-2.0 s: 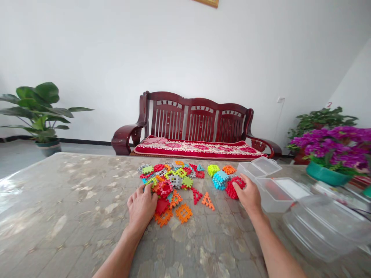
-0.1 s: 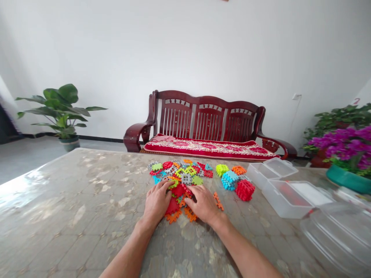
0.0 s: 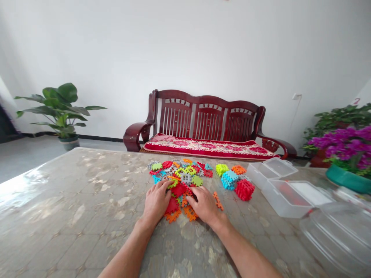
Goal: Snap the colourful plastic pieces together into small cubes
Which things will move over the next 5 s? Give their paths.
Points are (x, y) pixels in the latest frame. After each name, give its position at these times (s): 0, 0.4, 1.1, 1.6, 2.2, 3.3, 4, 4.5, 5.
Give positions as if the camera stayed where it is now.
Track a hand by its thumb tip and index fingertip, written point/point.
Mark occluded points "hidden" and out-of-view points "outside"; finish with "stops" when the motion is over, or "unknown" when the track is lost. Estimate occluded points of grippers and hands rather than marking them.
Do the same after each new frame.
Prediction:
red openwork square piece: (189, 192) (205, 184) (209, 191) (208, 191) (207, 190) (205, 189) (206, 189) (207, 190) (209, 186)
right hand: (189, 196)/(187, 194) (206, 185)/(202, 179) (207, 192)/(208, 183) (208, 193)/(205, 183) (208, 193)/(209, 183) (203, 191)/(208, 183) (202, 192)/(208, 185) (208, 193)/(209, 185) (208, 189)/(210, 177)

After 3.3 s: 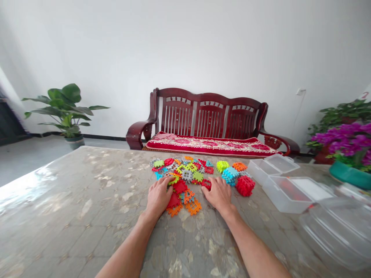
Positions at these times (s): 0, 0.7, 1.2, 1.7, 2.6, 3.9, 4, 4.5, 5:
red openwork square piece: (206, 185) (207, 186) (208, 186) (210, 183) (248, 179) stops
red solid square piece: (180, 186) (180, 186) (180, 186) (180, 186) (180, 186) (188, 184) (197, 181) (199, 187) (199, 186)
right hand: (204, 187)/(209, 180) (204, 187)/(209, 182) (209, 189)/(210, 181) (209, 185)/(211, 173) (248, 181)/(254, 170) (193, 189)/(190, 180) (201, 186)/(196, 176) (204, 189)/(198, 183) (199, 193)/(199, 181)

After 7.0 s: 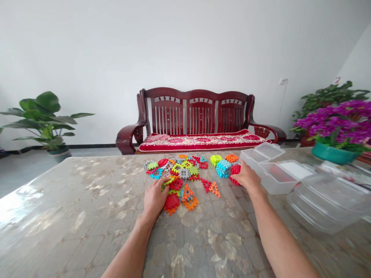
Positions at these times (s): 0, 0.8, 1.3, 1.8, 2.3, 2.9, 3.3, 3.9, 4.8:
red toothed square piece: (176, 184) (176, 184) (176, 184) (181, 189) (182, 187) (232, 162) (239, 167) stops
right hand: (232, 175)/(240, 161) (201, 181)/(198, 177) (192, 184)/(189, 180) (182, 194)/(181, 189) (186, 191)/(184, 183) (234, 166)/(234, 157) (243, 170)/(242, 160) (237, 165)/(235, 159) (183, 189)/(186, 180)

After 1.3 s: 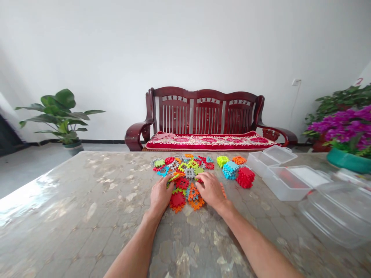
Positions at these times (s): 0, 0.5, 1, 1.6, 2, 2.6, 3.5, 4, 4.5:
red toothed square piece: (182, 183) (188, 188) (189, 186) (241, 163) (247, 170) (245, 172) (250, 169) stops
right hand: (198, 183)/(195, 179) (188, 193)/(187, 188) (192, 190)/(190, 182) (242, 168)/(242, 159) (250, 172)/(250, 162) (245, 168)/(242, 161) (189, 188)/(192, 179) (187, 187)/(190, 182) (200, 175)/(197, 175)

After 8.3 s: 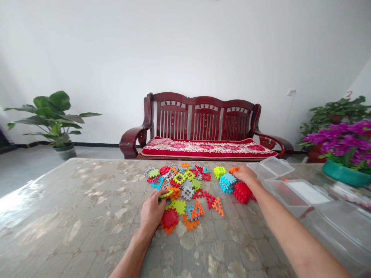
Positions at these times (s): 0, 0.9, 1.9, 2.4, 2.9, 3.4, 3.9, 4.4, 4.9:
grey perforated square piece: (187, 190) (187, 190) (197, 183) (247, 176) (243, 177) stops
right hand: (236, 174)/(238, 172) (216, 175)/(213, 172) (200, 189)/(198, 179) (249, 180)/(251, 178) (242, 176)/(248, 178) (244, 183)/(245, 180) (239, 180)/(243, 178) (250, 180)/(248, 175) (238, 190)/(244, 180)

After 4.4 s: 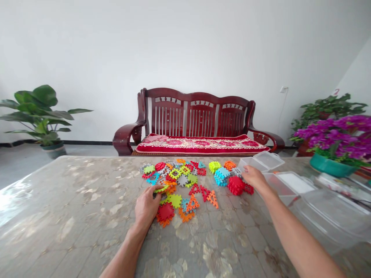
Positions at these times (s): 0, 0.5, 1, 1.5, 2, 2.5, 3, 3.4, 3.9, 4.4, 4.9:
stack of red plastic pieces: (235, 185) (236, 185) (236, 186) (237, 186) (235, 188) (234, 190) (231, 189) (231, 189) (227, 189) stops
left hand: (158, 194)/(162, 188) (158, 193)/(162, 188) (157, 195)/(160, 186) (168, 191)/(169, 179) (230, 186)/(224, 182) (227, 179)/(224, 178) (224, 181)/(220, 177) (225, 180)/(221, 177) (186, 175)/(178, 167) (141, 190)/(138, 181) (143, 189)/(143, 182)
right hand: (243, 173)/(242, 169) (232, 183)/(237, 174) (244, 177)/(239, 175) (245, 177)/(237, 180) (241, 179)/(234, 182) (239, 183)/(229, 193) (237, 185)/(226, 180) (238, 185)/(227, 178) (254, 185)/(244, 179) (232, 187)/(228, 178) (234, 171)/(241, 164)

